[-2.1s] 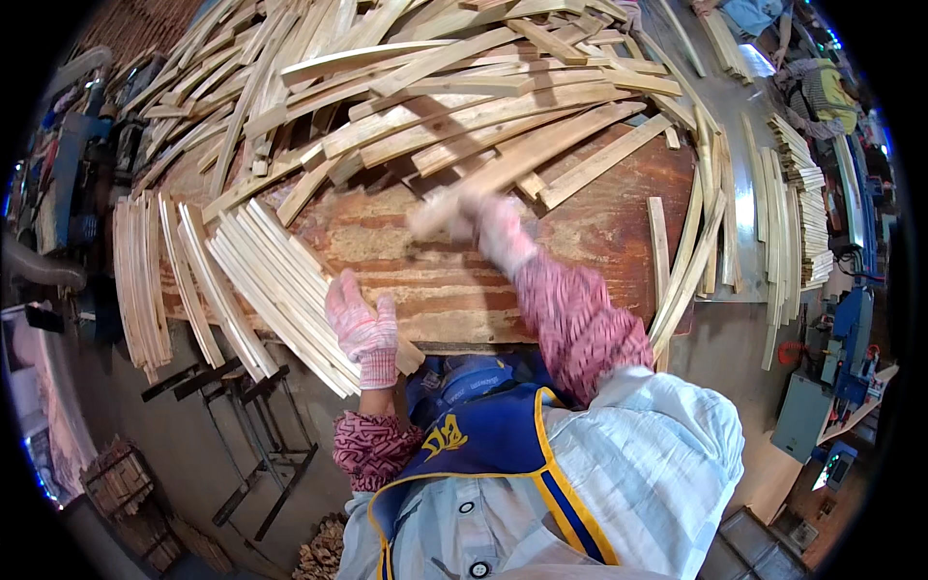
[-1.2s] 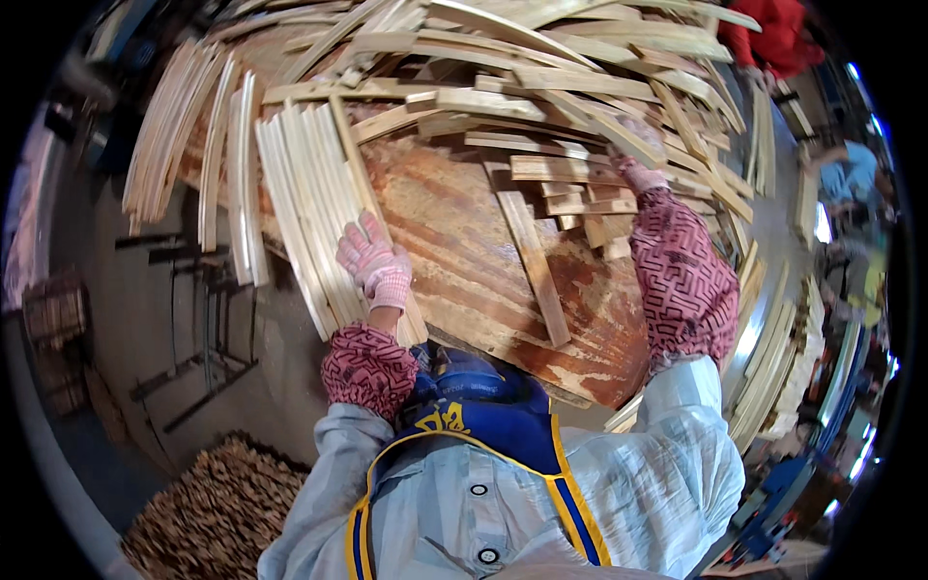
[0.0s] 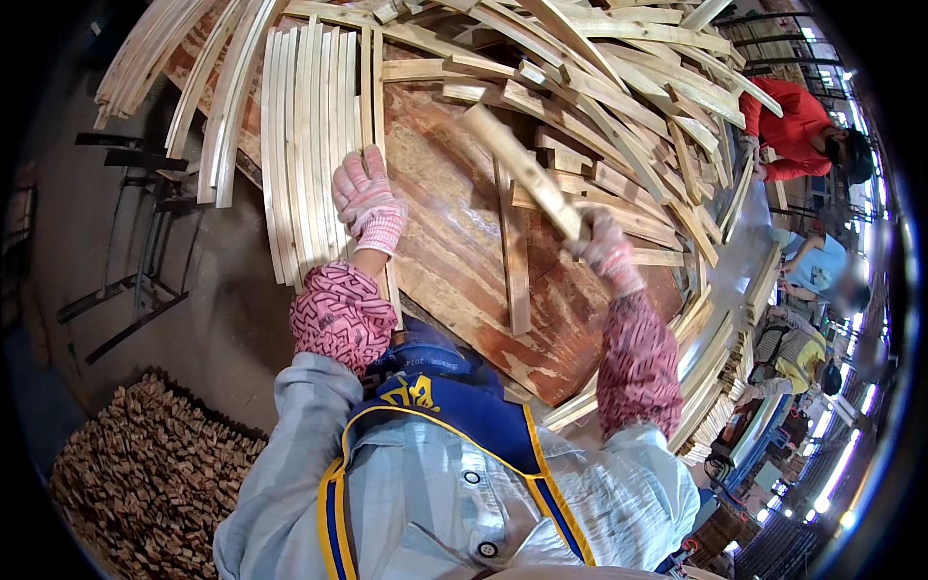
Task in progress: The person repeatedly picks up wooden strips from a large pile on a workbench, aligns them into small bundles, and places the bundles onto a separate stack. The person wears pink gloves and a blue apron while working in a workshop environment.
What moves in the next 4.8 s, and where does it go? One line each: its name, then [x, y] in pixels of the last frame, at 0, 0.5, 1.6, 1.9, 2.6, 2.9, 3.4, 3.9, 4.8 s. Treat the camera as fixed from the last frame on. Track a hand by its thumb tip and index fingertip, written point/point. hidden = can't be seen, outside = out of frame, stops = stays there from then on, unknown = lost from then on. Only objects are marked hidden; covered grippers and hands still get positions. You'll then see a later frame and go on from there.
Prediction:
pale wooden strip: [525, 171] [413, 178] [213, 69] [222, 48] [210, 65] stops
pale wooden strip: hidden [508, 101] [434, 155] [446, 158] [329, 149] [330, 139] [384, 150] stops
flat wooden strip: [513, 246] [513, 246] [513, 246] [513, 246] [507, 192] [495, 195] [650, 309] [612, 335] [612, 335]
flat wooden strip: hidden hidden hidden hidden hidden hidden [475, 226] [456, 224] [401, 216]
long wooden strip: hidden hidden hidden hidden hidden [597, 215] [597, 215] [597, 215] [370, 250]
short wooden strip: [630, 260] [630, 260] [630, 260] [630, 260] [630, 260] [630, 260] [630, 260] [630, 260] [596, 257]
left hand: [394, 190]/[367, 152] [426, 229]/[420, 188] [203, 119]/[193, 96] [209, 83]/[200, 55] [319, 213]/[323, 186] [340, 205]/[338, 179] [462, 311]/[469, 284] [465, 253]/[437, 196] [345, 342]/[344, 329]
right hand: [566, 245]/[581, 221] [554, 140]/[568, 115] [435, 263]/[488, 227] [444, 263]/[483, 235] [476, 230]/[508, 213] [474, 268]/[507, 250] [571, 346]/[618, 349] [563, 243]/[562, 242] [564, 264]/[590, 263]

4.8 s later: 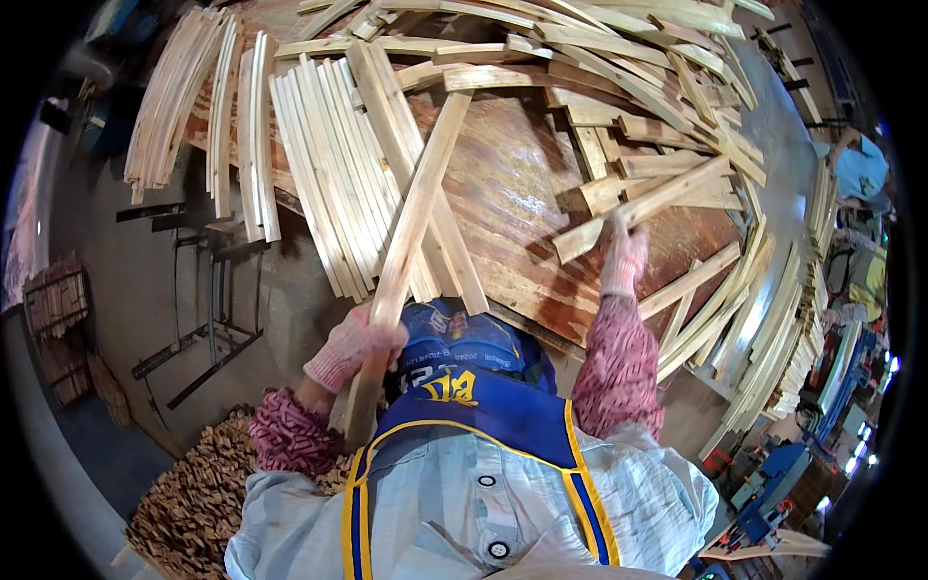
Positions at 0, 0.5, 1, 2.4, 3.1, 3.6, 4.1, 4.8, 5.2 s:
pale wooden strip: [392, 138] [393, 165] [426, 148] hidden hidden hidden hidden hidden hidden
flat wooden strip: [435, 210] [420, 173] [457, 156] hidden hidden hidden hidden hidden hidden
long wooden strip: [407, 246] [283, 207] [294, 200] [344, 219] [307, 198] [330, 184] hidden hidden hidden
short wooden strip: [641, 209] [611, 246] stops
bundle of wooden strips: [334, 174] [334, 174] [334, 174] [396, 195] [397, 185] [397, 185] [423, 180] [401, 195] [388, 178]
left hand: [405, 338]/[404, 327] [318, 267]/[295, 249] [333, 235]/[307, 217] [365, 237]/[345, 217] [352, 249]/[340, 244] [372, 232]/[374, 229] [415, 253]/[409, 243] [434, 276]/[422, 256] [353, 305]/[321, 264]
right hand: [611, 222]/[637, 215] [418, 207]/[452, 176] [484, 235]/[504, 204] [468, 195]/[488, 176] [400, 321]/[400, 299] [448, 338]/[440, 321] [473, 296]/[485, 267] [454, 348]/[449, 294] [467, 231]/[477, 214]

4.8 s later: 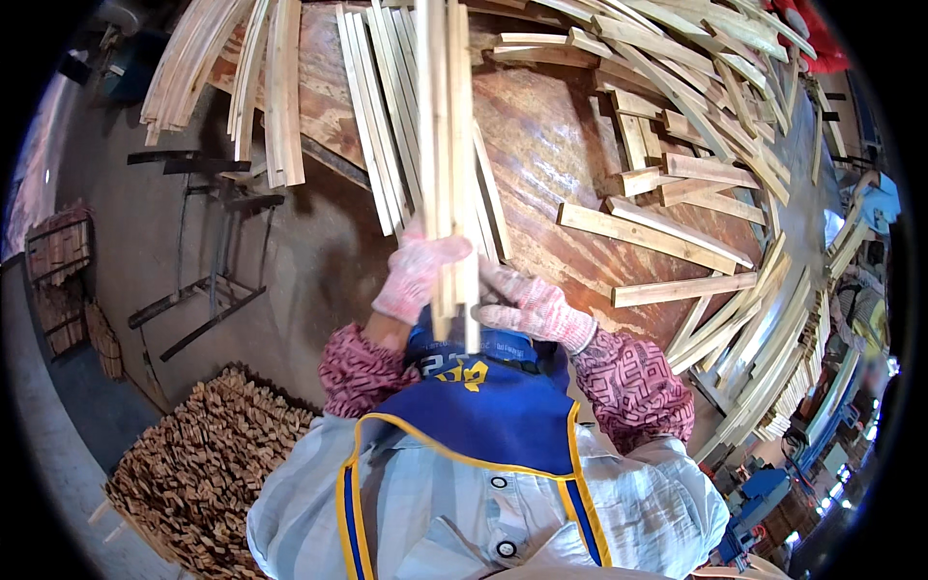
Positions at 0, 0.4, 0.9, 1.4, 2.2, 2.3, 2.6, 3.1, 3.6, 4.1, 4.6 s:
yellowish wooden strip: hidden hidden hidden hidden [371, 42] [371, 42] [371, 42] [371, 42] [419, 97] [545, 55] [558, 21]
bundle of wooden strips: [442, 152] [422, 137] [411, 127] [411, 124] [443, 109] [447, 107] [461, 137] [470, 190] [460, 188] [462, 179] [460, 160]
bundle of long wooden strips: hidden [347, 180] [337, 117] [322, 114] stops
left hand: [470, 238]/[456, 218] [373, 264]/[342, 219] [356, 165]/[322, 136] [437, 170]/[390, 125] [434, 169]/[384, 132] [436, 159]/[387, 123] [434, 198]/[400, 164] [411, 205]/[445, 201] [406, 199]/[412, 194] [451, 230]/[422, 204] [420, 227]/[404, 205]
right hand: [482, 316]/[481, 260] [502, 200]/[512, 185] [448, 201]/[496, 144] [447, 201]/[484, 147] [471, 210]/[515, 155] [476, 201]/[520, 150] [499, 198]/[521, 159] [524, 210]/[519, 209] [449, 141]/[481, 111] [566, 136]/[593, 76] [535, 219]/[544, 195]

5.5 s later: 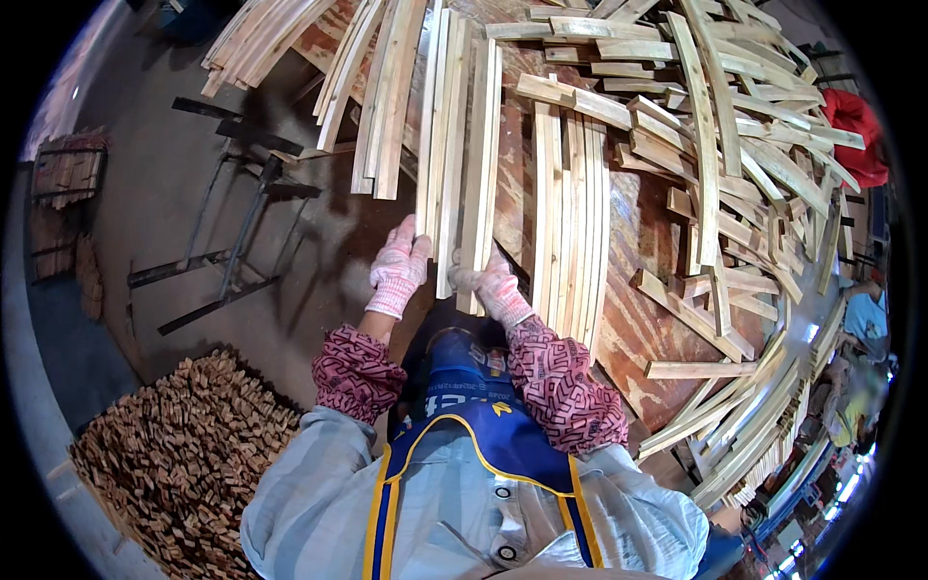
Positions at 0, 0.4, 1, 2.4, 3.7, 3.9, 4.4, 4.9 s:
small bunch of wooden strips: [386, 99] [386, 99] [386, 99] [386, 99] [384, 90] [391, 100] [484, 259] [552, 282]
bundle of wooden strips: [570, 217] [570, 217] [570, 217] [577, 230] [564, 195] [576, 211] [604, 260] [574, 293]
left hand: [427, 239]/[409, 217] [406, 207]/[417, 202] [440, 213]/[415, 178] [544, 311]/[544, 292] [392, 164]/[346, 144] [395, 178]/[372, 168] [471, 361]/[450, 332] [537, 344]/[519, 302]
right hand: [451, 270]/[470, 237] [454, 217]/[474, 197] [559, 384]/[551, 378] [572, 289]/[599, 270] [537, 278]/[596, 248] [555, 302]/[607, 276] [564, 331]/[615, 305] [585, 364]/[586, 347]

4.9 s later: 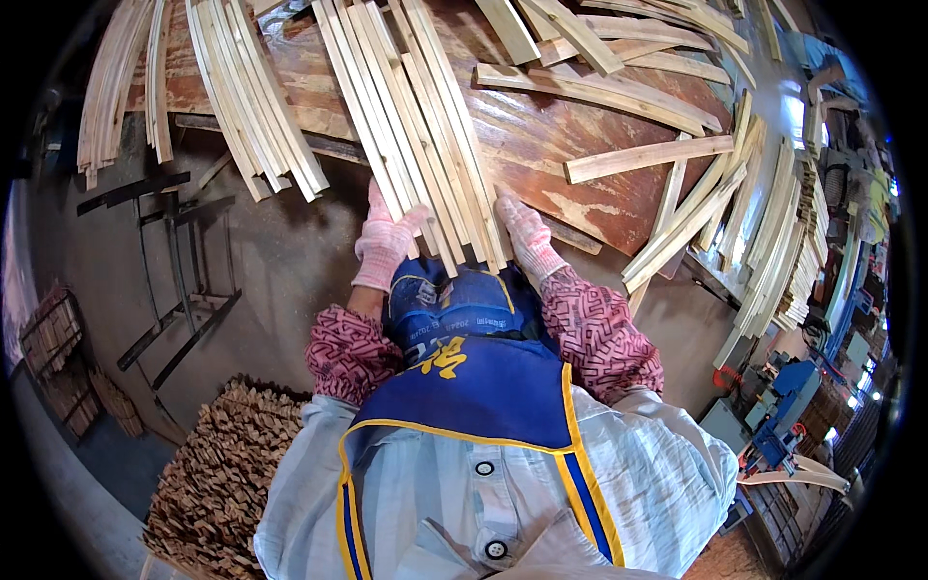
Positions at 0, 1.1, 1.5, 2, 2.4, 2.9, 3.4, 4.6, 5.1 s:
bundle of wooden strips: [416, 130] [397, 107] [422, 129] [419, 112] [446, 180] [735, 160] [777, 164] [739, 176] [739, 176]
left hand: [422, 208]/[385, 176] [433, 186]/[375, 148] [321, 144]/[294, 130] [436, 211]/[413, 177] [455, 293]/[451, 241] [693, 269]/[700, 222] [775, 173]/[764, 149] [644, 115]/[635, 97] [235, 161]/[235, 159]
right hand: [502, 209]/[499, 191] [478, 224]/[468, 190] [526, 236]/[533, 202] [470, 227]/[488, 182] [525, 316]/[527, 226] [694, 302]/[714, 248] [785, 203]/[779, 190] [660, 139]/[644, 133] [393, 186]/[399, 153]

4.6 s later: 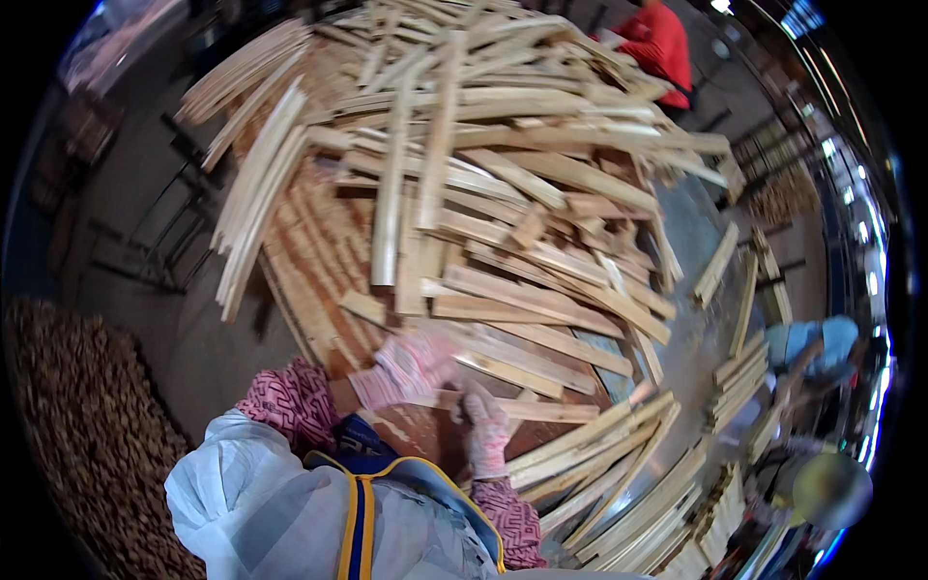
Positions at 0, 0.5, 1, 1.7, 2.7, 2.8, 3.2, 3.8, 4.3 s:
bundle of long wooden strips: [261, 196] [261, 196] [260, 192] [240, 179] [470, 553] outside outside outside [676, 578]
left hand: [448, 366]/[452, 349] [222, 221]/[228, 220] [242, 237]/[247, 222] [229, 231]/[226, 196] [346, 538]/[405, 517] [379, 579]/[446, 551] outside outside/[643, 579] [676, 579]/[684, 564]
right hand: [470, 396]/[463, 386] [275, 317]/[300, 301] [250, 297]/[281, 265] [235, 236]/[274, 218] [359, 537]/[422, 545] [390, 571]/outside outside outside outside

